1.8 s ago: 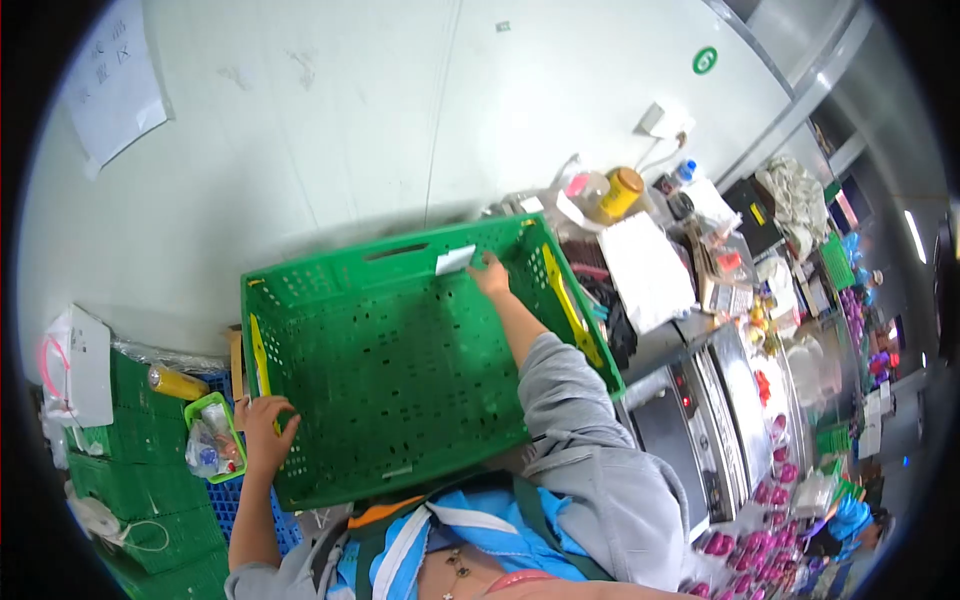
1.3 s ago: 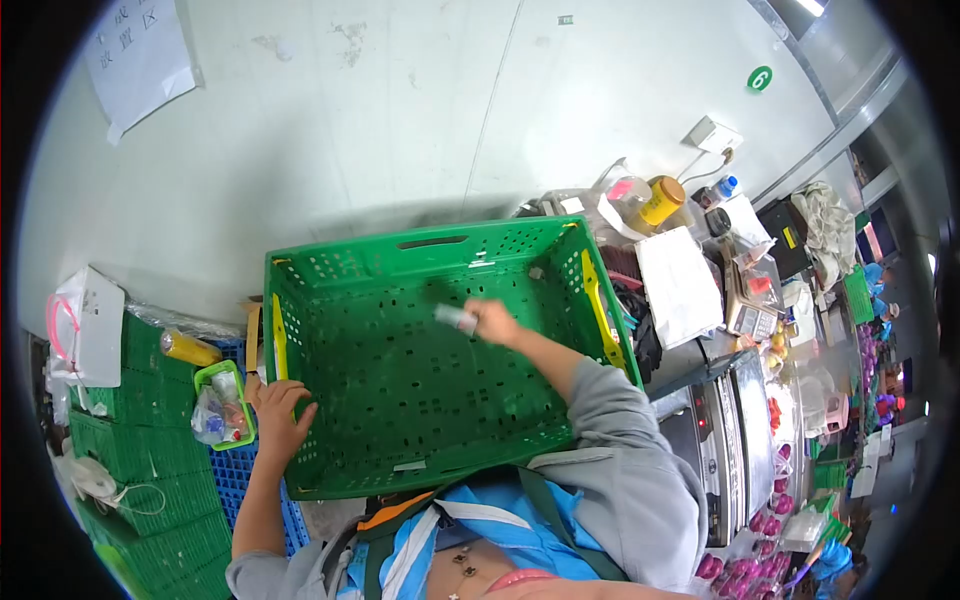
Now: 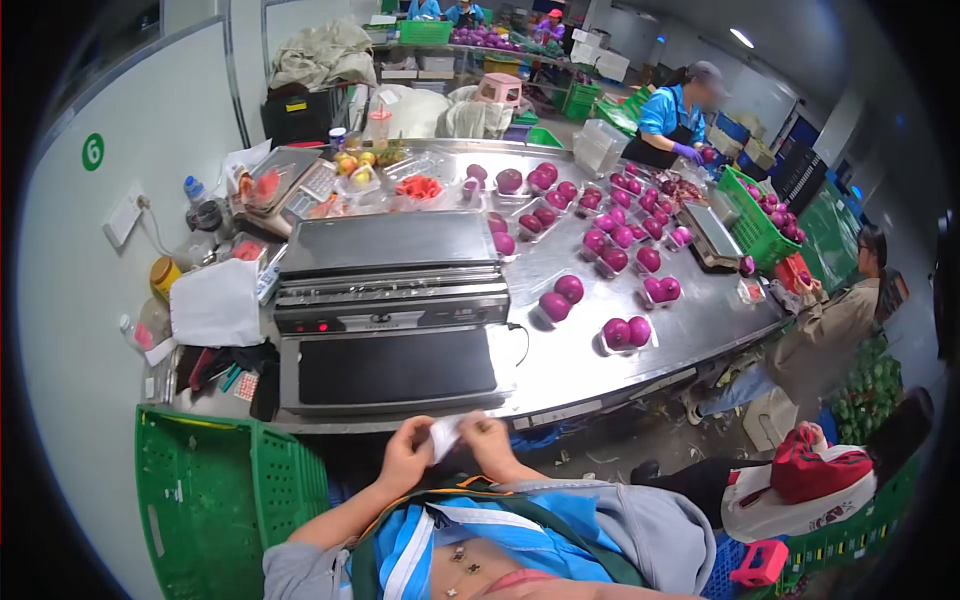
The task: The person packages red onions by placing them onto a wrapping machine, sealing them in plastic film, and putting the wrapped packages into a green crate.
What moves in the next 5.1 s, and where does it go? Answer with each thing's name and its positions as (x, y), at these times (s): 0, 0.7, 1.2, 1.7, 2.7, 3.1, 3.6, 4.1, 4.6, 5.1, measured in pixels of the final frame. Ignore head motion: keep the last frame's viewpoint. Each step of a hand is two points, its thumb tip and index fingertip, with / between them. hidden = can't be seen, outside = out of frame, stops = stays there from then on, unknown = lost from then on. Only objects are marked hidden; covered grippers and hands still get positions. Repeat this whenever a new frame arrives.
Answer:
clear tray of two red onions: (627, 333) (627, 333) (627, 333) (637, 322) (399, 235) (370, 237) (407, 245) stops
left hand: (424, 436)/(421, 422) (468, 399)/(471, 397) (583, 357)/(578, 343) (614, 316)/(599, 307) (322, 256)/(327, 243) (324, 251)/(324, 237) (279, 268)/(288, 280) (306, 268)/(302, 286) (301, 277)/(303, 277) (316, 294)/(317, 285)
right hand: (477, 416)/(470, 418) (600, 457)/(608, 451) (655, 353)/(661, 347) (657, 340)/(662, 323) (461, 246)/(461, 241) (413, 243)/(417, 227) (520, 328)/(527, 328) (541, 354)/(548, 356) (679, 317)/(700, 311) (509, 280)/(512, 294)

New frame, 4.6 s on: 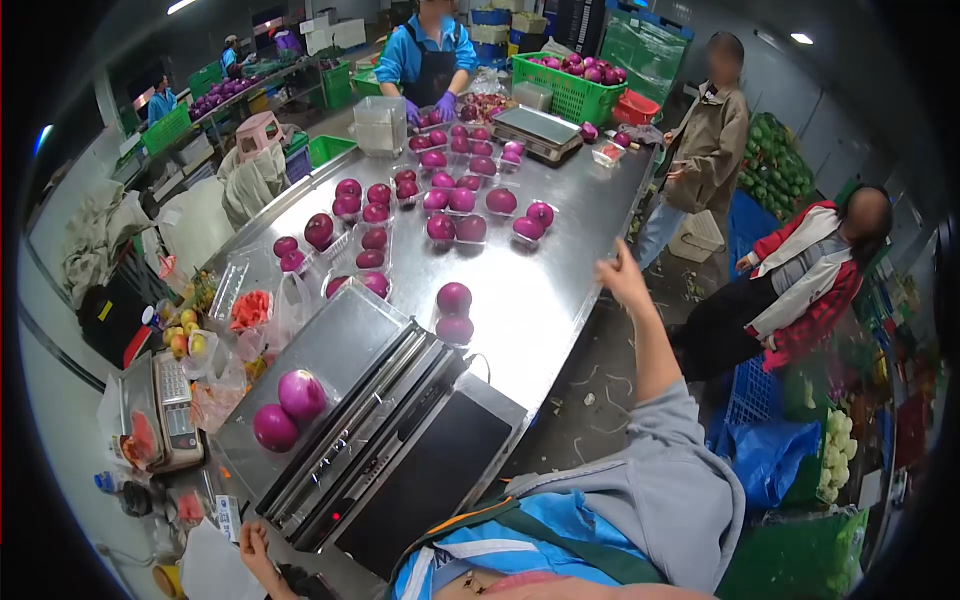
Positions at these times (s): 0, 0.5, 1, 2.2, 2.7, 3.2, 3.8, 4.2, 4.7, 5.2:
clear tray of two red onions: (288, 411) (288, 411) (288, 411) (288, 411) (288, 411) (288, 411) (339, 450) (418, 506) (447, 534) (445, 525)
left hand: (253, 532)/(251, 523) (276, 530)/(268, 521) (267, 530)/(275, 514) (289, 507)/(293, 490) (258, 555)/(261, 548) (231, 406)/(239, 399) (249, 475)/(255, 459) (358, 544)/(375, 547) (382, 591)/(395, 598) (445, 549)/(455, 553)
right hand: (593, 270)/(608, 246) (406, 374)/(419, 383) (381, 392)/(353, 401) (380, 404)/(366, 406) (403, 410)/(410, 411) (278, 355)/(277, 355) (302, 384)/(305, 405) (408, 459)/(412, 477) (481, 461)/(494, 475) (458, 528)/(460, 536)

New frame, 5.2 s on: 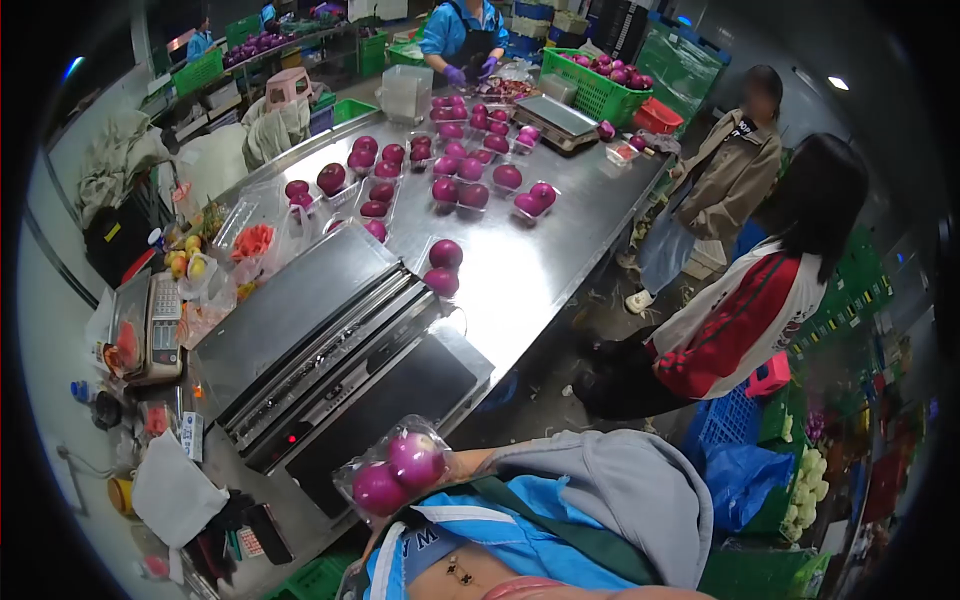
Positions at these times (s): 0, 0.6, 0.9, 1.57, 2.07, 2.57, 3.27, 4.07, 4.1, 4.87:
clear tray of two red onions: (398, 474) (457, 483) (332, 548) outside stops
clear tray of two red onions: (442, 268) (442, 268) (442, 268) (442, 268) (442, 268) (442, 268) (514, 293) (264, 327) stops
left hand: (388, 489)/(398, 496) (433, 480)/(452, 479) outside/(313, 569) outside outside (330, 389)/(335, 389) (499, 276)/(475, 281) (238, 361)/(218, 350) (234, 373)/(217, 358) (164, 381)/(170, 373)
right hand: (405, 469)/(406, 480) (482, 464)/(453, 449) (368, 548)/(338, 520) (313, 596)/(290, 572) (387, 427)/(385, 400) (463, 297)/(466, 289) (538, 265)/(538, 276) (309, 306)/(300, 305) (318, 306)/(307, 305) (322, 230)/(321, 242)

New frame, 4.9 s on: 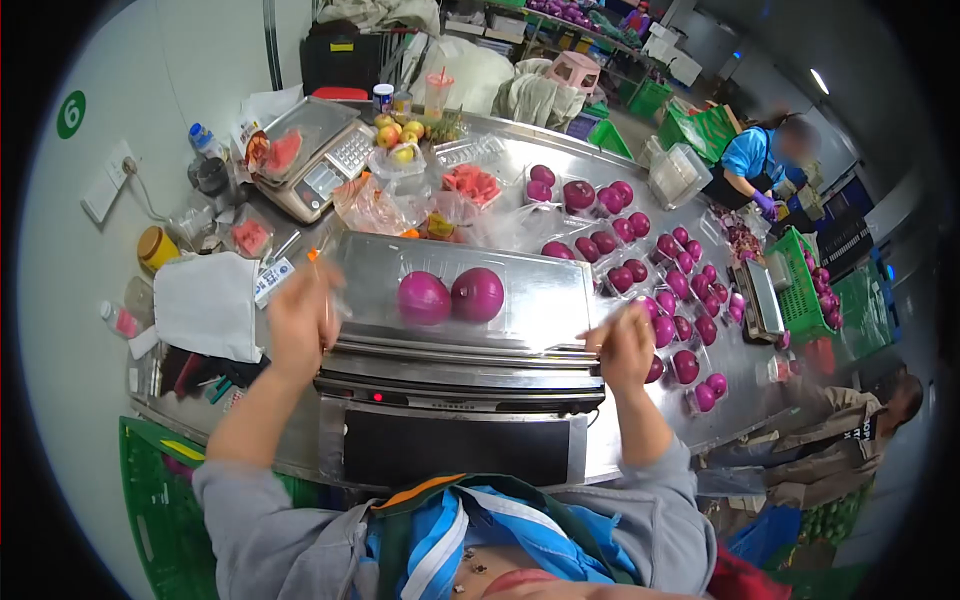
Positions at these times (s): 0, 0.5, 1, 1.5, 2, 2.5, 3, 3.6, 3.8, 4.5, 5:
clear tray of two red onions: (450, 297) (450, 301) (443, 444) (451, 477) (450, 513) (462, 522) (181, 525) (189, 511) stops
clear tray of two red onions: (654, 360) (654, 360) (654, 360) (654, 360) (654, 360) (654, 360) (654, 360) (654, 360) (654, 360) (648, 398) (688, 378)
left hand: (324, 292)/(339, 290) (399, 268)/(414, 266) (375, 416)/(386, 432) (332, 451)/(338, 476) (436, 504)/(440, 509) (435, 530)/(457, 517) (158, 548)/(166, 517) (154, 506)/(150, 504) (124, 472)/(119, 462) (641, 425)/(638, 400) (665, 373)/(654, 347)
right hand: (623, 318)/(612, 326) (502, 280)/(489, 277) (505, 405)/(485, 425) (561, 463)/(549, 480) (472, 505)/(460, 515) (485, 539)/(461, 507) (268, 537)/(253, 511) (415, 484)/(414, 473) (600, 446)/(605, 435) (652, 424)/(658, 416) (692, 419)/(706, 390)

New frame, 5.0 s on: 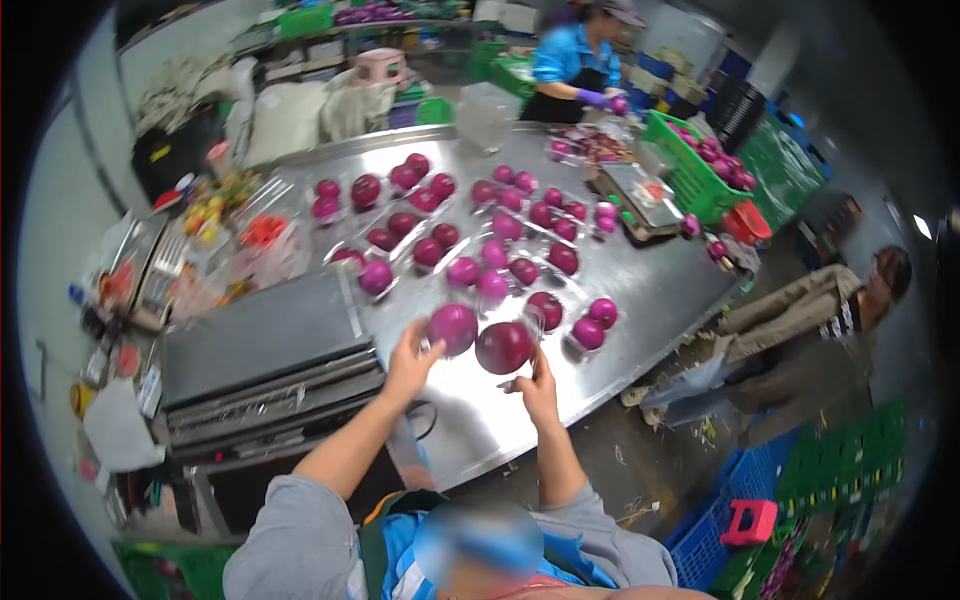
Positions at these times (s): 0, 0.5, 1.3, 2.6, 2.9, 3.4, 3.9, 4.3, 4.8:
clear tray of two red onions: (478, 339) (211, 359) (199, 360) (222, 470) (247, 487) (298, 535) (299, 573) (197, 594) hidden
left hand: (442, 345)/(424, 319) (177, 374)/(179, 364) (171, 427)/(176, 419) (184, 458)/(204, 469) (212, 498)/(223, 509) (252, 541)/(264, 557) (292, 573)/(303, 565) (190, 594)/(209, 578) unknown
right hand: (519, 384)/(531, 340) (245, 359)/(244, 339) (273, 397)/(273, 393) (243, 419)/(247, 451) (291, 476)/(296, 478) (362, 523)/(357, 532) (316, 544)/(318, 543) (197, 571)/(199, 554) outside/(185, 595)

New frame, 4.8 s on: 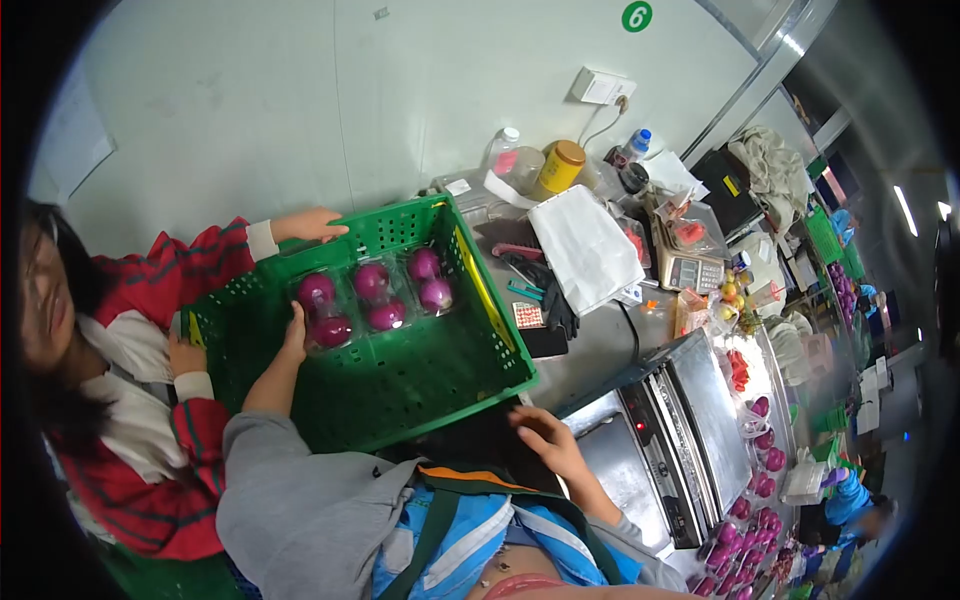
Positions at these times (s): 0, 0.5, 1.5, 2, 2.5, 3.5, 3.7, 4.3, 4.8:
clear tray of two red onions: (324, 310) hidden hidden hidden (348, 312) stops
clear tray of two red onions: (725, 544) (725, 544) (694, 570) (739, 579) (741, 437) (753, 422) (753, 422) (750, 422) (675, 477)
left hand: (294, 299)/(310, 310) (370, 284)/(363, 268) (689, 585)/(703, 567) (733, 565)/(735, 549) (719, 403)/(714, 397) (696, 403)/(699, 402) (786, 341)/(788, 349) (729, 391)/(731, 391) (663, 439)/(642, 456)
right hand: (522, 432)/(519, 410) (644, 482)/(645, 475) (674, 588)/(676, 593) outside/(727, 598) (732, 467)/(737, 452) (707, 509)/(707, 513) (804, 482)/(801, 482) (750, 442)/(736, 436) (678, 497)/(657, 498)

